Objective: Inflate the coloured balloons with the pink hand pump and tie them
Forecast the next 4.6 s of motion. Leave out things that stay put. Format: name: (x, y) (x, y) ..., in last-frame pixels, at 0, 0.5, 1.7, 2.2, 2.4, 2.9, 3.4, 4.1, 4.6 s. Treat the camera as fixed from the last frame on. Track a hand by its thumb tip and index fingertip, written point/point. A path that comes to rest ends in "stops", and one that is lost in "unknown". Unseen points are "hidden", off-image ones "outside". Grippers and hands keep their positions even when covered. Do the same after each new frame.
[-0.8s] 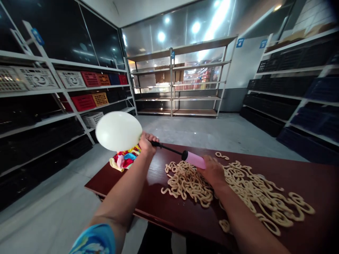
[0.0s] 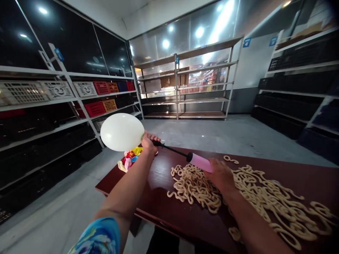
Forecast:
white balloon: (122, 132) (144, 140) (160, 146) (185, 141) (197, 139) (240, 146) (215, 139) (190, 132) (188, 142)
pink hand pump: (197, 160) (195, 163) (238, 185) (253, 197) stops
left hand: (148, 130)/(149, 140) (166, 140)/(168, 150) (182, 148)/(184, 158) unknown
right hand: (208, 169)/(209, 162) (203, 171)/(205, 163) (201, 171)/(196, 163) (204, 169)/(204, 161) (198, 174)/(196, 163) (203, 167)/(198, 167) unknown

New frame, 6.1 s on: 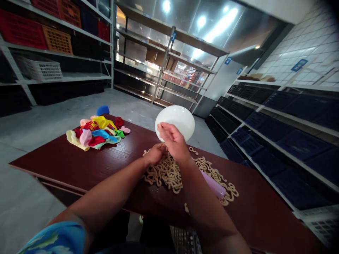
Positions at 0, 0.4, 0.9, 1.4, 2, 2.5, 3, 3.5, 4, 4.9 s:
white balloon: (176, 122) (167, 124) (185, 123) (167, 121) (169, 127) (173, 127) (172, 124) (169, 125) (169, 126) (160, 122)
short beige cord: hidden (165, 143) (163, 142) (162, 144) (166, 147) (169, 147) (168, 147) (169, 148) (174, 149) (162, 131)
left hand: (168, 144)/(166, 151) (168, 141)/(165, 146) (167, 141)/(164, 145) (162, 141)/(162, 147) (165, 148)/(166, 151) (168, 147)/(167, 152) (166, 145)/(167, 150) (170, 146)/(170, 152) (176, 153)/(174, 154) (163, 139)/(161, 139)
right hand: (168, 133)/(167, 127) (171, 146)/(169, 148) (168, 147)/(166, 148) (167, 150)/(164, 149) (168, 149)/(169, 148) (170, 149)/(171, 150) (173, 145)/(171, 146) (174, 145)/(173, 147) (179, 145)/(178, 147) (173, 145)/(174, 140)

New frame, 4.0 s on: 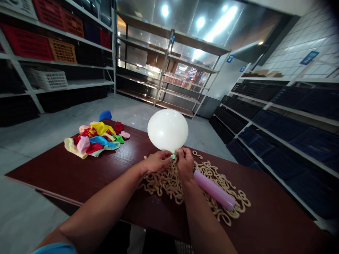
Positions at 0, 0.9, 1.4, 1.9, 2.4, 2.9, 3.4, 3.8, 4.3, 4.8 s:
white balloon: (168, 130) (159, 125) (142, 116) (142, 116) hidden hidden hidden hidden hidden hidden
pink balloon: (124, 134) (124, 134) (124, 134) (124, 134) (124, 134) (129, 136) (131, 136) (144, 134) (168, 152) (167, 154)
short beige cord: (174, 154) (161, 135) (139, 113) (139, 113) hidden hidden hidden hidden hidden hidden
left hand: (176, 158)/(175, 159) (162, 143)/(161, 143) (160, 144)/(155, 140) unknown
right hand: (180, 149)/(179, 151) (173, 150)/(174, 144) (171, 151)/(172, 145) (170, 151)/(171, 145) (167, 153)/(168, 146) (167, 153)/(168, 147) (167, 153)/(167, 148) (166, 154)/(167, 147) (169, 152)/(169, 151) (171, 152)/(170, 150)

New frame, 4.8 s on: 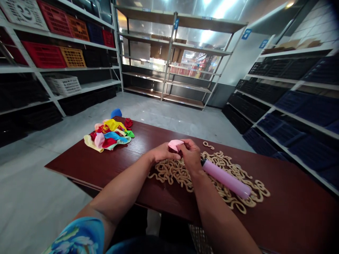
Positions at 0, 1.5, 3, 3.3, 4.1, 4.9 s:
pink hand pump: (223, 176) (188, 162) (177, 153) (184, 151) (184, 150) (187, 150)
pink balloon: (175, 145) (148, 135) (143, 139) (133, 103) (150, 113) (154, 111)
left hand: (180, 156)/(182, 151) (161, 134)/(160, 130) (151, 125)/(151, 136) (147, 105)/(145, 113) (163, 113)/(161, 123) (168, 114)/(164, 124)
right hand: (179, 143)/(178, 142) (196, 173)/(197, 162) (179, 163)/(185, 152) (184, 159)/(189, 152) stops

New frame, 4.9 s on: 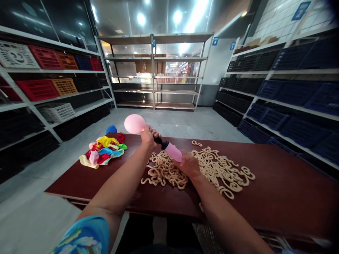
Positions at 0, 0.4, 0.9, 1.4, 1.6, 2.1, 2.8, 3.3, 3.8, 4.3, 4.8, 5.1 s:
pink balloon: (135, 123) (111, 109) (131, 123) (108, 119) (123, 126) (126, 126) (110, 112) (117, 116) (118, 123) (113, 120) (124, 125) (118, 122)
left hand: (150, 123)/(149, 132) (131, 110)/(129, 118) (149, 124)/(148, 133) (128, 115)/(130, 126) (140, 124)/(142, 132) (149, 132)/(150, 130) (138, 120)/(136, 120) (145, 125)/(142, 125) (146, 130)/(143, 131) (142, 127)/(139, 128) (151, 134)/(149, 134) (147, 130)/(145, 130)

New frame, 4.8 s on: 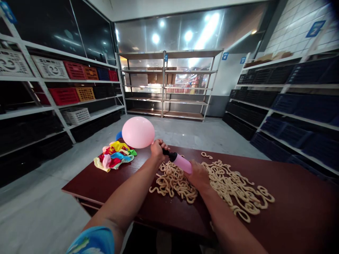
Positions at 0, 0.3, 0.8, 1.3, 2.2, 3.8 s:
pink balloon: (138, 132) (134, 129) (133, 130) (123, 124) (120, 118) (130, 126)
left hand: (162, 142)/(160, 142) (159, 138)/(157, 138) (158, 139)/(156, 140) (151, 133)/(148, 133) (148, 130)/(146, 130) (157, 136)/(154, 137)

